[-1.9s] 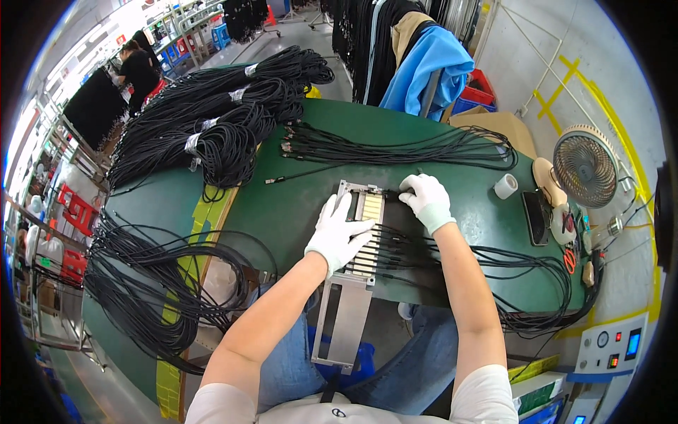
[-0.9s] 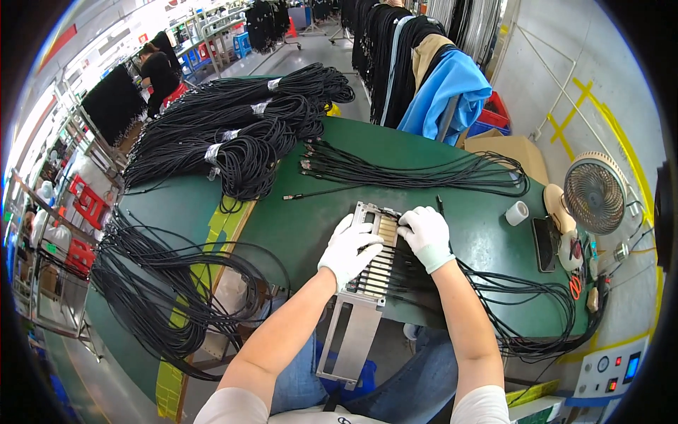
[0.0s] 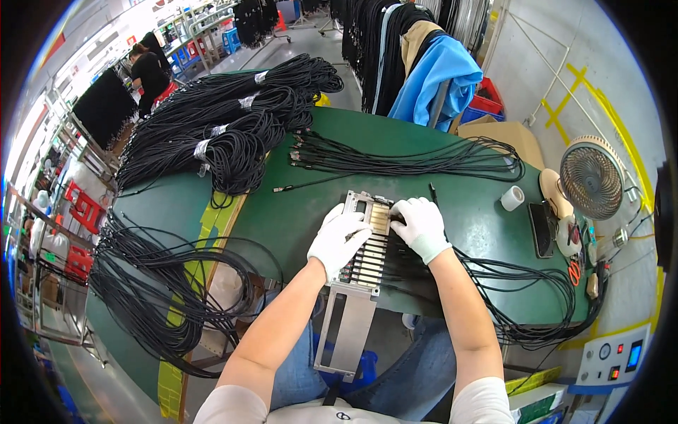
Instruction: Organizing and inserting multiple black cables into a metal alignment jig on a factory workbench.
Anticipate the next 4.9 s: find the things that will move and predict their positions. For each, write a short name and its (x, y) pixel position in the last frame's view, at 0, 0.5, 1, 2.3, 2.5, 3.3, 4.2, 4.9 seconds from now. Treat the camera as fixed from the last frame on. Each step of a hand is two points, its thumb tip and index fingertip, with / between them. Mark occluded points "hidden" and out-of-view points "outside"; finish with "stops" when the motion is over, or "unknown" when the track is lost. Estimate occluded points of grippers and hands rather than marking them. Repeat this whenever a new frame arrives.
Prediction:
metal alignment jig with hinged lid: (364, 244) (362, 244) (360, 246) (379, 249) (367, 250) (369, 244) stops
bunch of black cables: (475, 270) (472, 271) (470, 271) (445, 279) (428, 270) (479, 272) stops
left hand: (365, 235)/(365, 228) (348, 220)/(345, 216) (345, 222)/(346, 217) (384, 215)/(379, 213) (362, 210)/(357, 210) (348, 213)/(348, 206) (375, 235)/(377, 220) (347, 208)/(346, 206)
right hand: (395, 220)/(398, 217) (384, 229)/(386, 223) (389, 229)/(393, 228) (391, 217)/(394, 211) (383, 218)/(386, 212) (401, 221)/(403, 219) (402, 218)/(407, 212) (393, 217)/(392, 214)

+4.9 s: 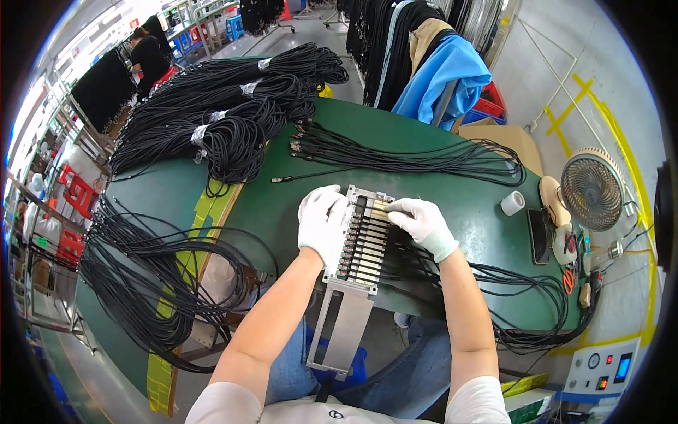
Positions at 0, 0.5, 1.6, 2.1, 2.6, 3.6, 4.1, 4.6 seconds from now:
metal alignment jig with hinged lid: (361, 240) (360, 240) (374, 247) (372, 245) (365, 239) (362, 244) (385, 244) (380, 246)
bunch of black cables: (475, 276) (474, 275) (430, 271) (426, 269) (478, 275) (418, 259) (438, 257) (426, 270)
left hand: (342, 203)/(341, 201) (343, 208)/(344, 200) (373, 199)/(367, 200) (369, 199)/(360, 198) (351, 200)/(352, 195) (370, 216)/(370, 199) (396, 218)/(396, 208) (390, 207)/(385, 204)
right hand: (390, 216)/(389, 212) (395, 216)/(399, 214) (402, 213)/(404, 208) (408, 213)/(409, 209) (399, 210)/(401, 208) (403, 204)/(412, 200) (433, 203)/(433, 197) (400, 214)/(401, 207)

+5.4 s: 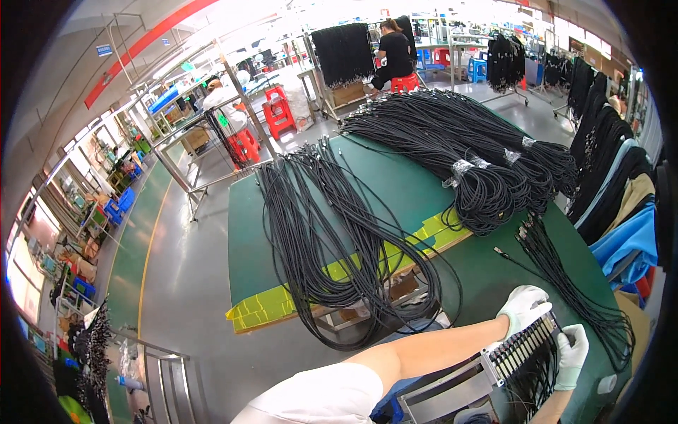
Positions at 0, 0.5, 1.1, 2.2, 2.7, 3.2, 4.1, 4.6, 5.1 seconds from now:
bunch of black cables: (536, 387) (547, 423) (544, 423) stops
left hand: (548, 306)/(541, 303) (536, 293)/(535, 290) (531, 293)/(532, 291) (532, 298)/(533, 295) (532, 300)/(533, 296) (532, 300)/(534, 295) (466, 396)/(481, 393) (453, 420)/outside outside
right hand: (562, 336)/(566, 333) (559, 330)/(561, 326) (558, 331)/(559, 328) (545, 383)/(546, 366) (526, 384)/(528, 366) (468, 406)/(467, 386) (541, 347)/(551, 337) outside outside

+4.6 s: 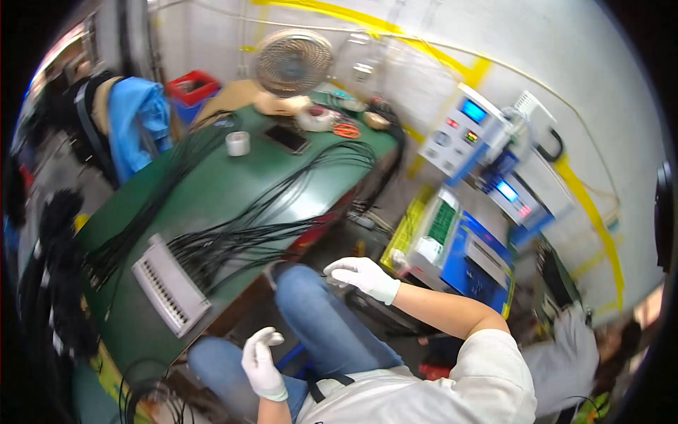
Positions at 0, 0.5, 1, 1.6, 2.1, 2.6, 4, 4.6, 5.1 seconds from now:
metal alignment jig with hinged lid: (172, 286) (172, 286) (172, 286) (172, 286) (172, 286) (172, 286) (172, 286) (199, 279) (284, 243)
metal alignment jig with hinged lid: hidden (486, 262) (486, 262) (476, 262) (488, 250) (296, 179) (128, 294) stops
bunch of black cables: (260, 228) (260, 228) (260, 228) (260, 228) (260, 228) (260, 228) (260, 228) (279, 234) (324, 270)
bunch of black cables: hidden (452, 319) (468, 320) (456, 329) (477, 285) (356, 271) (222, 374) (324, 328) (324, 328)
left hand: (261, 340)/(271, 331) (352, 320)/(359, 312) (453, 340)/(450, 322) (471, 333)/(467, 344) (482, 332)/(478, 339) (378, 332)/(388, 344) (216, 388)/(195, 384) (246, 321)/(223, 315) (293, 314)/(244, 284)
right hand: (336, 278)/(327, 274) (466, 347)/(464, 342) (484, 308)/(470, 306) (502, 266)/(495, 273) (516, 255)/(516, 251) (339, 150)/(327, 155) (213, 219)/(207, 197) (184, 236)/(197, 223) (317, 197)/(323, 206)

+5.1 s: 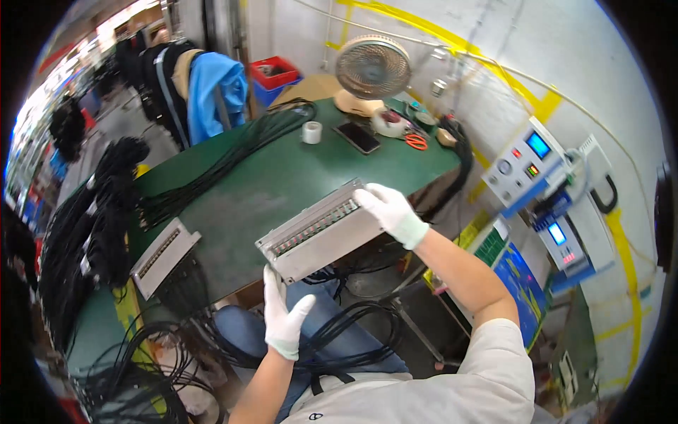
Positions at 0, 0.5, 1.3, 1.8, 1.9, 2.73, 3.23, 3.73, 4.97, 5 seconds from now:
metal alignment jig with hinged lid: (321, 231) (558, 268) (519, 296) (522, 296) (524, 297) (527, 295) (535, 295) (535, 295) hidden hidden
bunch of black cables: (355, 265) (480, 332) (468, 347) (468, 350) (469, 351) (464, 351) (462, 351) (478, 329) hidden hidden
left hand: (315, 299)/(276, 263) (471, 354)/(475, 346) (466, 358)/(468, 356) (466, 359)/(468, 358) (468, 361)/(468, 360) (465, 360)/(466, 359) (461, 360)/(463, 359) (480, 330)/(476, 312) (272, 378)/(268, 353) (274, 377)/(266, 346)
right hand: (359, 195)/(364, 205) (580, 289)/(571, 280) (532, 305)/(524, 310) (533, 307)/(522, 314) (533, 308)/(523, 315) (528, 307)/(524, 320) (502, 367)/(520, 345) (549, 320)/(546, 311) (277, 345)/(266, 330) (277, 331)/(270, 325)

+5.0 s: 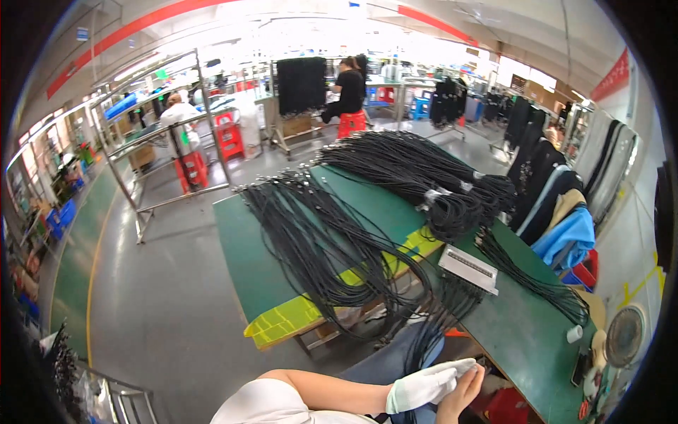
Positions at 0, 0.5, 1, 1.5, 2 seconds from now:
metal alignment jig with hinged lid: (468, 269) (468, 269) (468, 269) (480, 291) (517, 312)
bunch of black cables: (429, 331) (429, 331) (431, 336) (460, 362) (473, 386)
pair of white gloves: hidden (514, 341) (551, 347) stops
left hand: (448, 377)/(468, 366) (413, 365)/(426, 367) (442, 336)/(432, 323) (479, 351)/(480, 365) (486, 378)/(482, 387)
right hand: (471, 371)/(468, 365) (543, 338)/(536, 347) (502, 290)/(499, 297) (505, 308)/(506, 319) (461, 254)/(468, 250)

